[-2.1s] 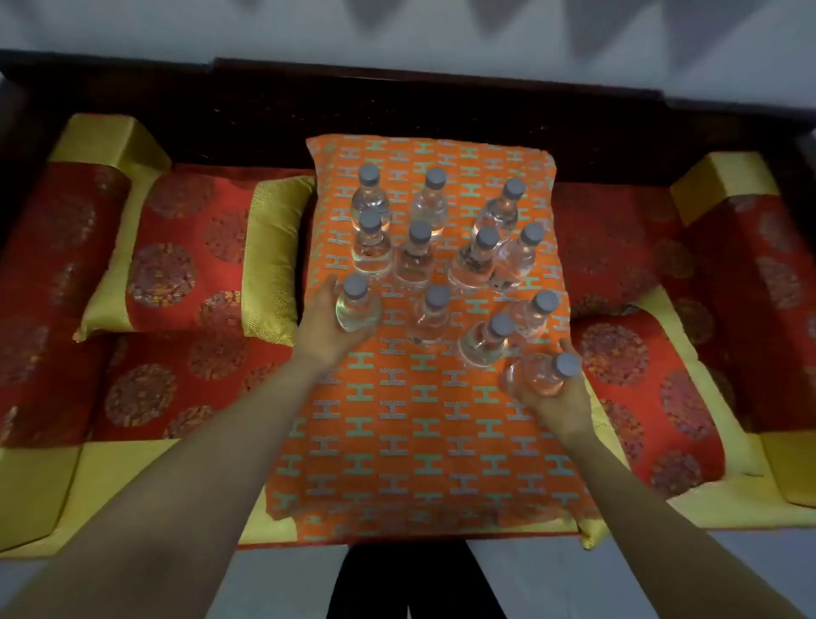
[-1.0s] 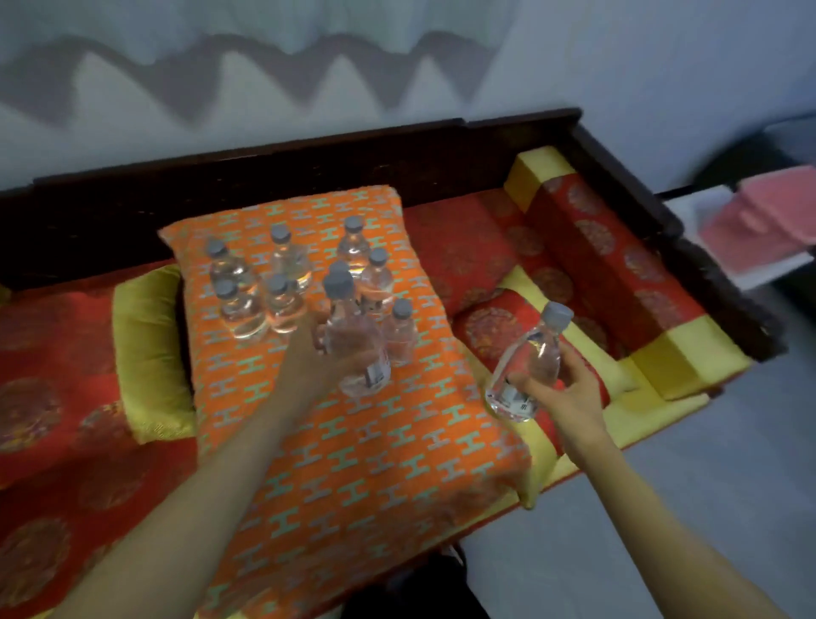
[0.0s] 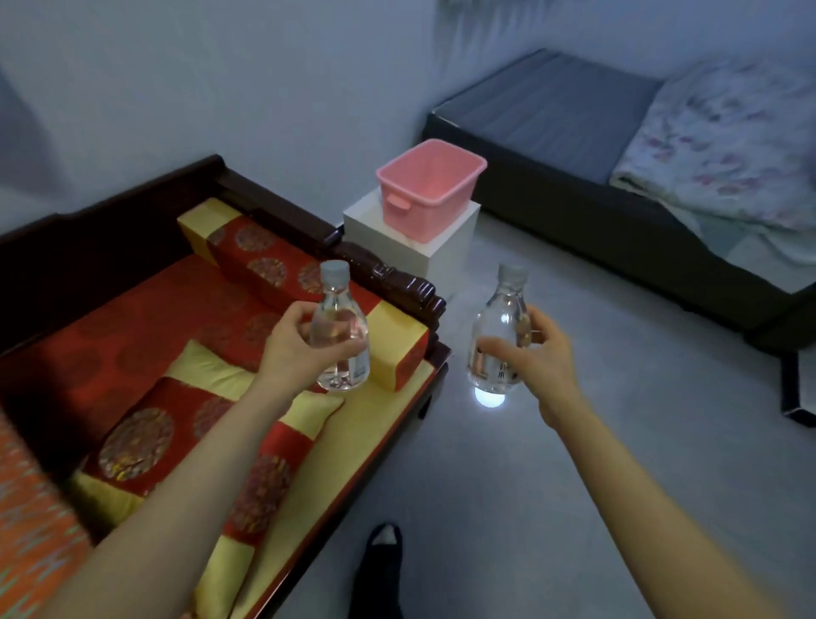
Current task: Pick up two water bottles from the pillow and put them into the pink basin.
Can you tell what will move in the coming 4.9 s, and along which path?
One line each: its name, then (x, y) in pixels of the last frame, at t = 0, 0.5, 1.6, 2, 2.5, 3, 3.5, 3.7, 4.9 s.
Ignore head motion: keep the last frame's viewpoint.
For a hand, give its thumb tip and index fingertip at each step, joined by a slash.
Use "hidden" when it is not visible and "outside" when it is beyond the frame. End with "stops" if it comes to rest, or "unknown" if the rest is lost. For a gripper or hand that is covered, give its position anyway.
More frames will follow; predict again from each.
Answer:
clear water bottle with grey cap: (339, 333) (446, 228) (471, 122) (445, 134) (422, 174) (420, 177) (424, 165) (427, 162) (468, 113)
clear water bottle with grey cap: (500, 336) (547, 246) (516, 119) (475, 129) (437, 167) (435, 165) (437, 159) (437, 156) (478, 105)
left hand: (363, 348)/(335, 321) (461, 238)/(436, 221) (474, 140)/(449, 135) (451, 149)/(430, 142) (430, 180)/(414, 177) (432, 182)/(411, 177) (426, 175)/(420, 170) (429, 170)/(424, 165) (427, 185)/(405, 192)
right hand: (477, 340)/(503, 315) (536, 239)/(557, 217) (512, 123)/(514, 105) (473, 136)/(471, 124) (434, 177)/(433, 167) (436, 171)/(429, 163) (438, 157)/(432, 161) (438, 153)/(431, 159) (413, 147)/(394, 147)

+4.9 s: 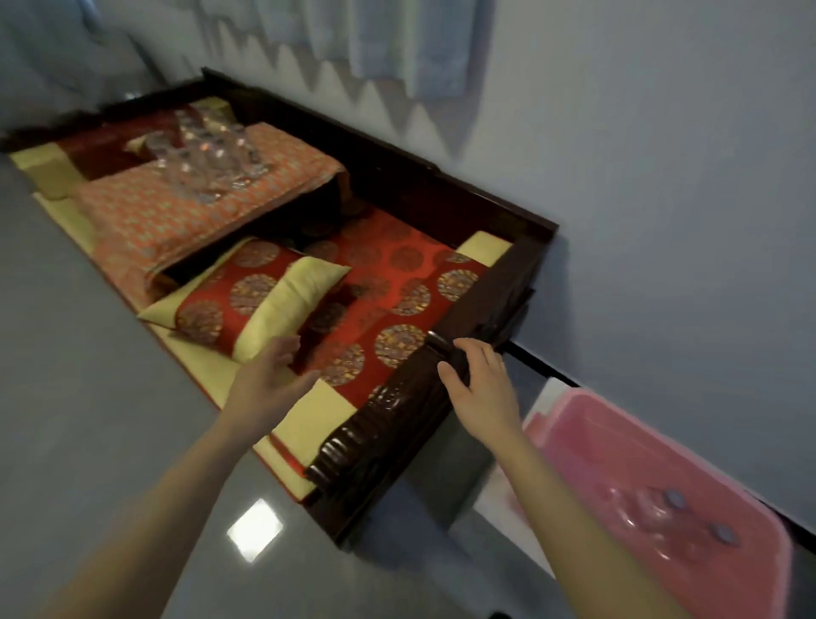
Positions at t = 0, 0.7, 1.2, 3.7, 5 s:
clear water bottle with grey cap: hidden hidden outside (159, 161) (144, 215)
clear water bottle with grey cap: hidden hidden outside (122, 137) outside
left hand: (321, 371)/(302, 337) outside outside (147, 165)/(163, 154) (78, 198)/(116, 189)
right hand: (441, 359)/(453, 336) (64, 310)/(78, 280) (12, 241)/(24, 223) (142, 177)/(164, 170) (44, 235)/(48, 241)

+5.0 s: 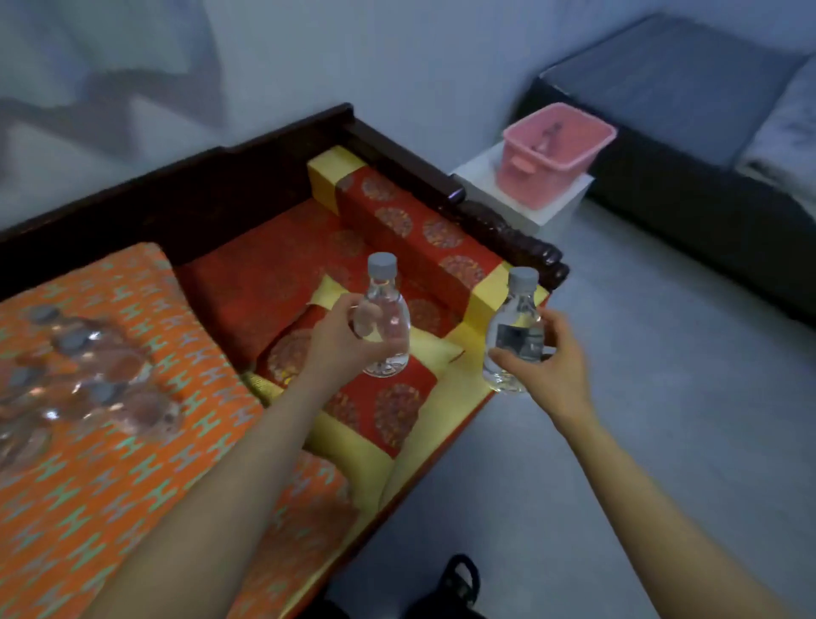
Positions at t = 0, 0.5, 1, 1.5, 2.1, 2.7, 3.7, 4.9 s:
clear water bottle with grey cap: (383, 323) (535, 254) (597, 189) (639, 135) (605, 106) (579, 95) (541, 152) (543, 142)
clear water bottle with grey cap: (515, 337) (690, 267) (729, 198) (777, 127) (700, 84) (621, 82) (564, 153) (574, 143)
left hand: (407, 344)/(378, 312) (561, 272)/(530, 246) (616, 202)/(589, 182) (658, 145)/(634, 127) (624, 112)/(594, 103) (590, 102)/(566, 96) (550, 161)/(532, 157) (546, 145)/(536, 141)
right hand: (490, 354)/(524, 315) (653, 285)/(693, 255) (701, 214)/(732, 195) (753, 143)/(778, 120) (690, 97)/(700, 78) (618, 93)/(618, 77) (570, 156)/(560, 148) (577, 136)/(567, 132)

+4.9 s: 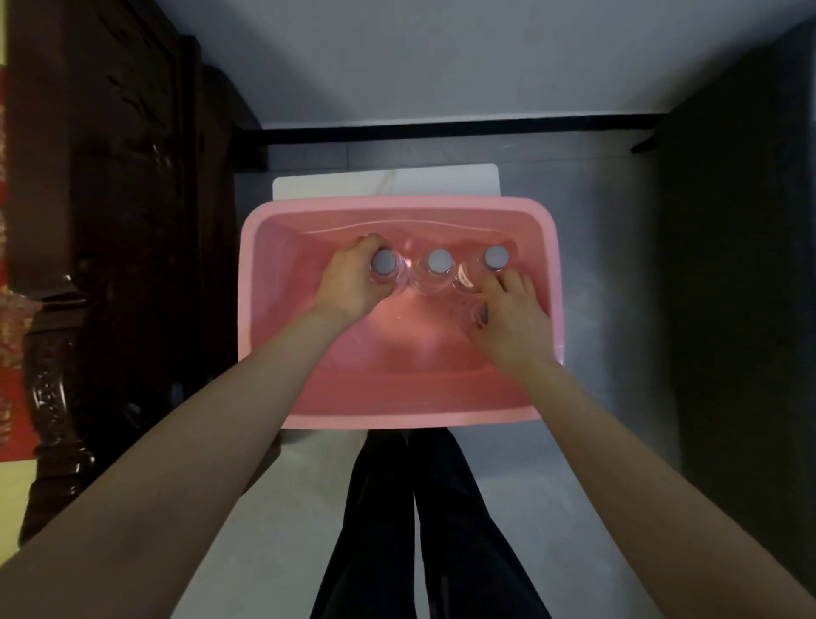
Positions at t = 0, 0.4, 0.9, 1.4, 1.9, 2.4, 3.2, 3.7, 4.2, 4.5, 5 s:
left hand: (392, 281)/(387, 252) (358, 213)/(332, 168) outside outside outside outside outside outside outside outside outside
right hand: (477, 316)/(479, 283) (504, 180)/(507, 164) outside outside outside outside outside outside outside outside outside

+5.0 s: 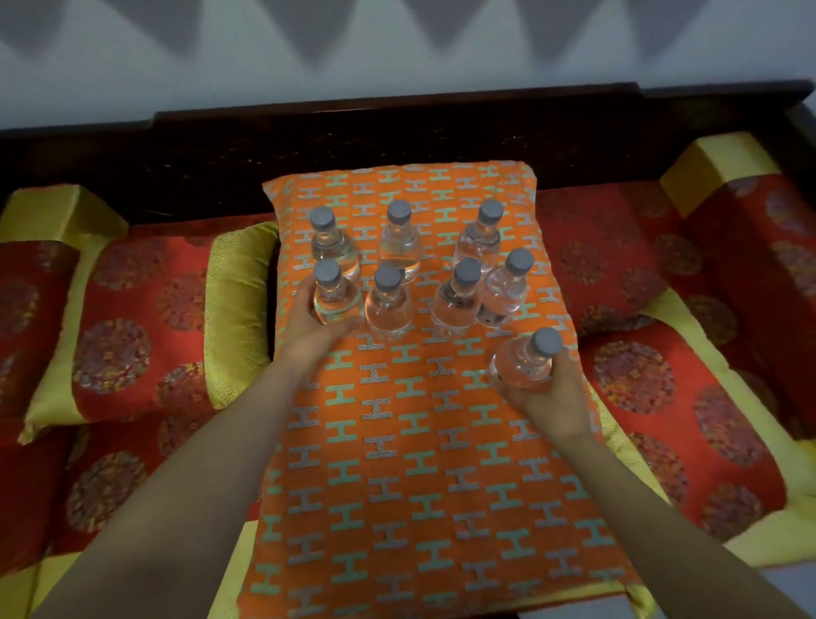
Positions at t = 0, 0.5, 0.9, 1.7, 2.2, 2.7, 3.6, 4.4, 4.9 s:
clear water bottle with grey cap: (335, 295) (335, 308) (373, 316) outside outside outside outside outside outside
clear water bottle with grey cap: (525, 359) (525, 359) (581, 379) outside outside outside outside outside outside
left hand: (366, 322)/(328, 275) (361, 333)/(338, 295) (408, 346)/(381, 299) outside outside outside outside outside outside
right hand: (491, 382)/(525, 345) (495, 375)/(535, 343) (550, 390)/(592, 359) outside outside outside outside outside outside

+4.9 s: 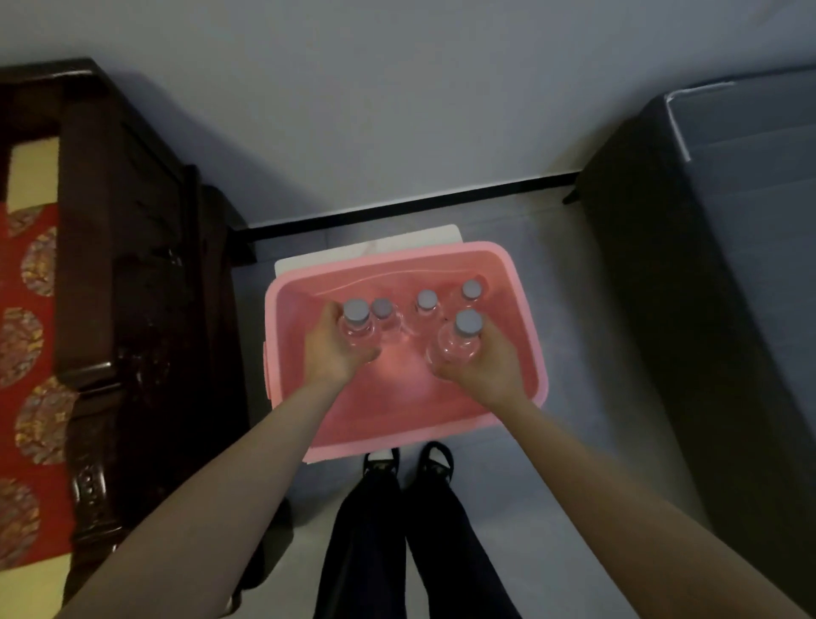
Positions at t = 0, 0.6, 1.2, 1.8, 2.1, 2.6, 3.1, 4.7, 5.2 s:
clear water bottle with grey cap: (358, 328) (343, 324) (341, 317) (344, 318) (336, 323) hidden hidden hidden hidden
clear water bottle with grey cap: (456, 342) (417, 351) (422, 347) (430, 351) (430, 351) hidden hidden hidden hidden
left hand: (380, 346)/(352, 317) (362, 336)/(338, 312) (353, 320)/(347, 306) (358, 326)/(346, 298) (299, 303)/(273, 274) outside unknown
right hand: (432, 359)/(452, 326) (412, 371)/(417, 329) (426, 357)/(422, 338) (421, 337)/(426, 306) (392, 266)/(391, 233) outside outside unknown

